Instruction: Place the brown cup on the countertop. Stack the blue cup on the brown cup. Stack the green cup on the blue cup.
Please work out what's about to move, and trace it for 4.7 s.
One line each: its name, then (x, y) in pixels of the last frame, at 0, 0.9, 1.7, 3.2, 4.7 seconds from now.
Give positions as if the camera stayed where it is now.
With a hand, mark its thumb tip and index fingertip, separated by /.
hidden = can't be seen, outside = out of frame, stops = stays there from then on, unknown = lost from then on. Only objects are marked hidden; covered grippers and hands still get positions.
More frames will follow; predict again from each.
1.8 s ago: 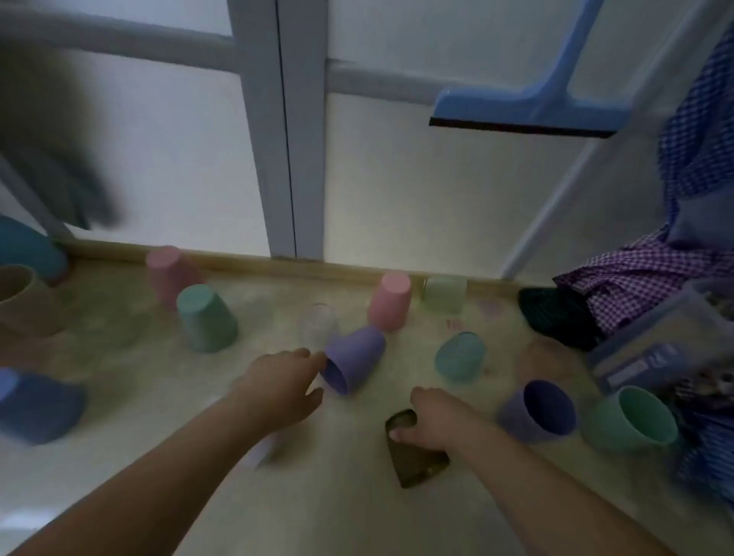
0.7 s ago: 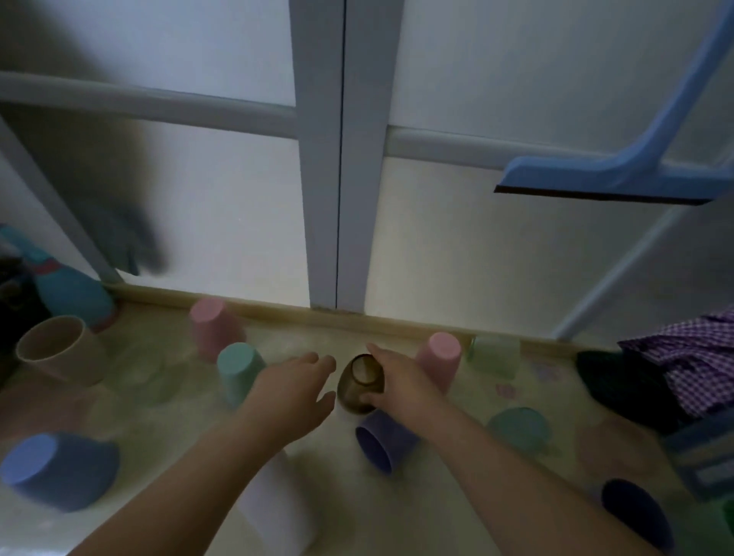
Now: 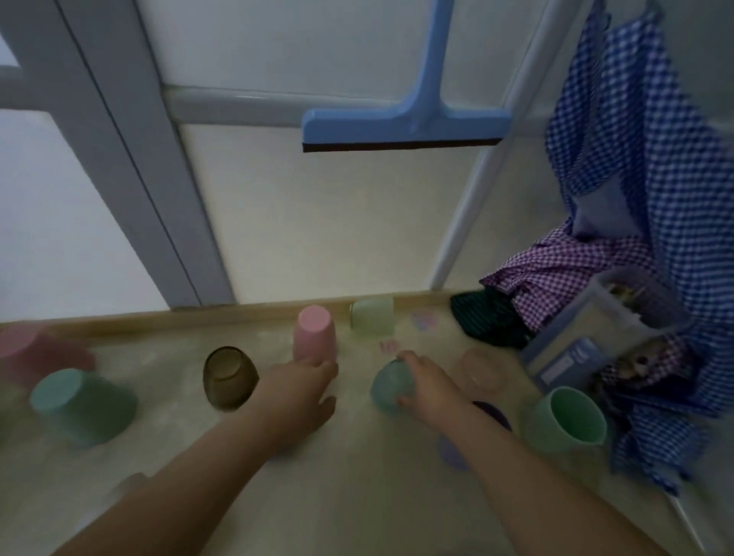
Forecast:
translucent blue cup: (392, 387) (440, 326) (389, 310) (231, 379) (231, 379)
translucent green cup: (372, 316) (385, 314) (337, 289) (228, 350) hidden
left hand: (340, 388)/(336, 366) (371, 325)/(375, 296) (337, 319)/(327, 261) (224, 360)/(228, 304) outside
right hand: (396, 396)/(394, 350) (440, 331)/(436, 297) (386, 322)/(384, 271) (262, 376)/(259, 349) outside

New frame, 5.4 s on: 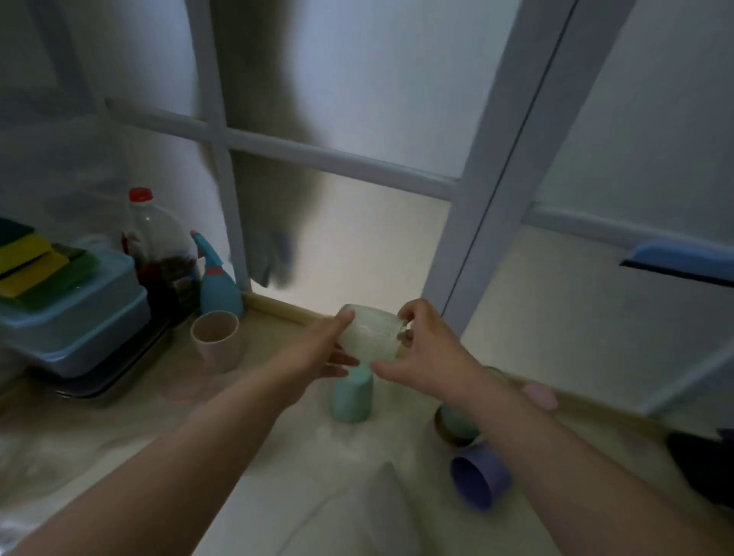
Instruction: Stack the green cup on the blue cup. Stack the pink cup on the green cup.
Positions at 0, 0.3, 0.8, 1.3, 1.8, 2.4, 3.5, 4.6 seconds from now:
translucent green cup: (370, 335) (457, 334) (508, 382) (489, 390) stops
translucent pink cup: (187, 384) hidden hidden hidden (191, 376) (239, 337) (547, 359) hidden
left hand: (353, 310)/(359, 333) (476, 324)/(446, 294) (532, 399)/(515, 343) (288, 359)/(281, 343) (192, 393)/(180, 354) (259, 350)/(244, 310) (495, 366)/(474, 323) (581, 352)/(582, 333)
right hand: (366, 364)/(395, 318) (478, 368)/(484, 330) (553, 443)/(546, 426) (337, 394)/(335, 380) (236, 384)/(244, 365) (290, 372)/(293, 360) (557, 354)/(573, 320) (587, 404)/(599, 381)

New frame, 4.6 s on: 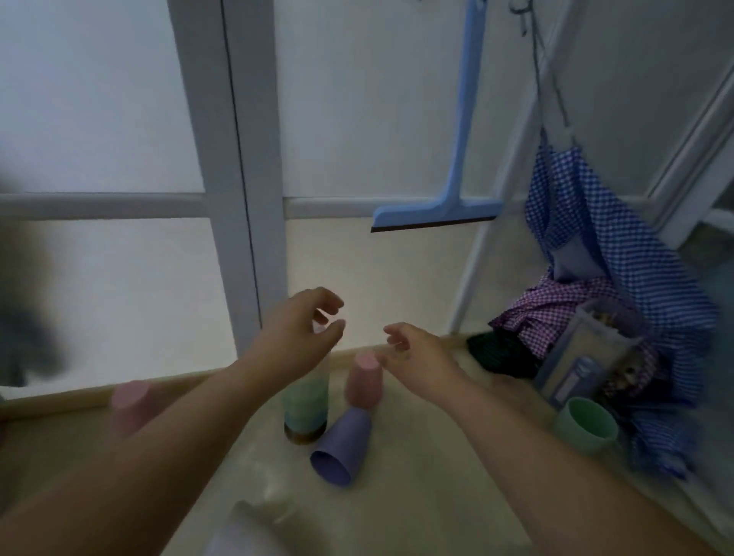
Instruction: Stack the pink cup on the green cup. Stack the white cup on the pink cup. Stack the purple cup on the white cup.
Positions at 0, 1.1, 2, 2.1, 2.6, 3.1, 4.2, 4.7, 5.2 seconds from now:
translucent pink cup: hidden (497, 389) (362, 293) (339, 288) (308, 324) stops
white cup: (247, 533) (247, 533) (247, 533) (247, 533) (247, 533) (247, 533) (265, 479) (275, 520) (278, 533)
left hand: (344, 318)/(344, 301) (445, 395)/(434, 384) (368, 268)/(336, 256) (359, 270)/(325, 242) (330, 324)/(299, 282) (219, 479)/(191, 462) (225, 485)/(224, 481) (235, 507)/(234, 490) (261, 464)/(260, 450)
right hand: (376, 355)/(383, 330) (496, 388)/(493, 378) (378, 301)/(383, 279) (372, 309)/(371, 289) (373, 357)/(362, 346) (293, 490)/(286, 470) (261, 504)/(271, 442) (276, 534)/(259, 462) (336, 426)/(375, 414)

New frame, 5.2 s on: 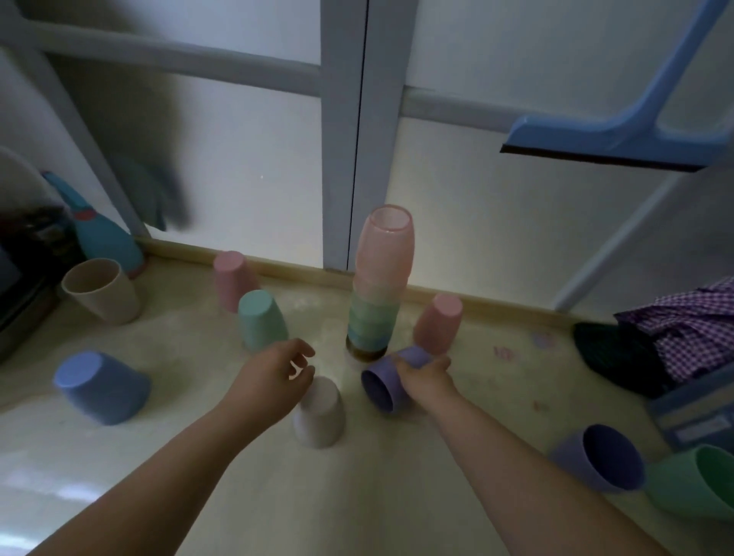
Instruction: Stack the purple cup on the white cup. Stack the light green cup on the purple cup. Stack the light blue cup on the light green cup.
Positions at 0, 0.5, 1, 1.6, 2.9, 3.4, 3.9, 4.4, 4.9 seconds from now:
purple cup: (393, 379) (397, 370) (338, 366) (325, 397) (322, 415) stops
light green cup: (263, 320) (263, 320) (263, 320) (263, 320) (320, 380) (321, 393) stops
light blue cup: (102, 386) (102, 386) (102, 386) (102, 386) (102, 386) (102, 386) (92, 387) (181, 331) (260, 305)
left hand: (312, 361)/(315, 348) (313, 376)/(318, 361) (268, 384)/(265, 365) (228, 337)/(216, 303) (325, 393)/(323, 325) (130, 367)/(134, 352) outside (95, 324)/(106, 311) (226, 284)/(225, 274)
right hand: (393, 356)/(437, 361) (382, 372)/(407, 381) (323, 415)/(345, 347) (301, 439)/(316, 374) (344, 434)/(360, 393) (169, 390)/(165, 366) (61, 423)/(121, 343) (144, 351)/(179, 309) (225, 312)/(259, 284)

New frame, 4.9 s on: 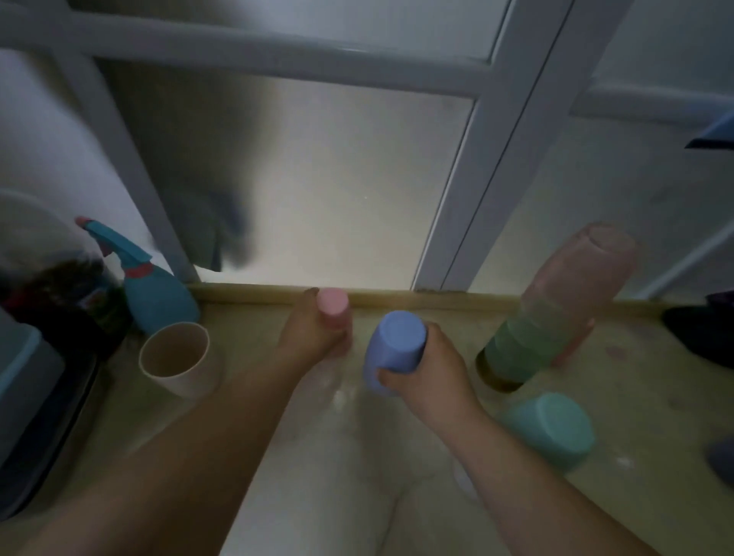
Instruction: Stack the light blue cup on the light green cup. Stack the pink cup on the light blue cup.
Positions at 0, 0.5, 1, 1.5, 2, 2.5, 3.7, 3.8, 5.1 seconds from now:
light blue cup: (395, 351) (436, 336) (556, 390) (533, 418) (532, 451) stops
opaque pink cup: (334, 320) (336, 316) (438, 349) (565, 341) (583, 400) (577, 411) stops
opaque pink cup: (576, 342) (576, 342) (576, 342) (576, 342) (576, 342) (576, 342) (620, 333) (660, 335) outside
purple cup: (721, 461) (721, 461) (721, 461) (721, 461) (721, 461) (721, 461) (721, 461) (721, 461) (686, 405)
left hand: (346, 331)/(340, 319) (366, 333)/(332, 278) (509, 393)/(455, 308) (678, 385)/(614, 291) (696, 419)/(627, 324) outside (630, 378)/(600, 351) (647, 380)/(620, 353) outside/(724, 381)
right hand: (376, 371)/(401, 328) (429, 380)/(453, 300) (583, 448)/(590, 358) (575, 481)/(580, 393) (650, 467)/(650, 424) (692, 390)/(686, 362) (612, 327)/(597, 294) (650, 332)/(634, 291) outside

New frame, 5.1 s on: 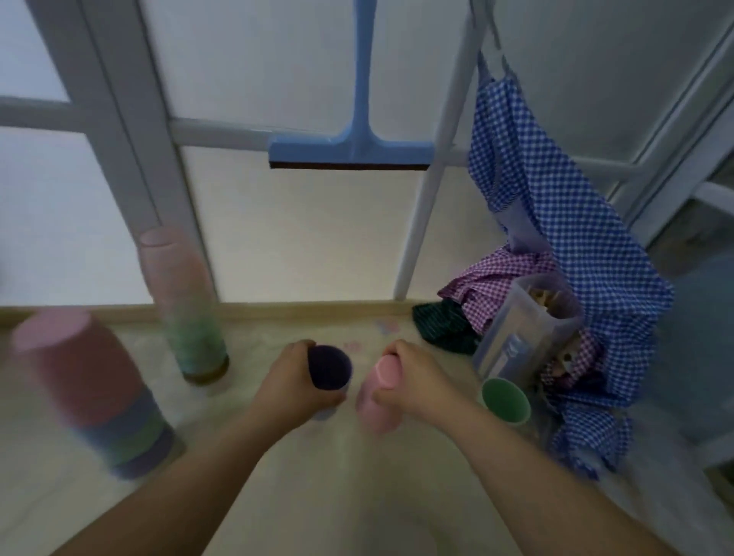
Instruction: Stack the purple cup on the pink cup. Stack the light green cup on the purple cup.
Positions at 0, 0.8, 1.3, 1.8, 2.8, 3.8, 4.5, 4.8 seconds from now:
opaque pink cup: (381, 394) (312, 404) (199, 301) (83, 328) (102, 360) stops
purple cup: (327, 377) (253, 374) (143, 467) outside (17, 249) (87, 310) (87, 310) hidden
light green cup: (506, 404) (506, 404) (506, 404) (506, 404) (506, 404) (506, 404) (490, 409) (484, 409)
left hand: (351, 395)/(323, 350) (274, 372)/(235, 320) (137, 474)/(127, 406) outside outside outside (407, 409)/(400, 391) (414, 412)/(406, 396)
right hand: (372, 391)/(381, 355) (293, 399)/(300, 356) (127, 295)/(145, 209) outside outside (45, 334)/(124, 270) (484, 415)/(508, 373) (475, 409)/(501, 370)

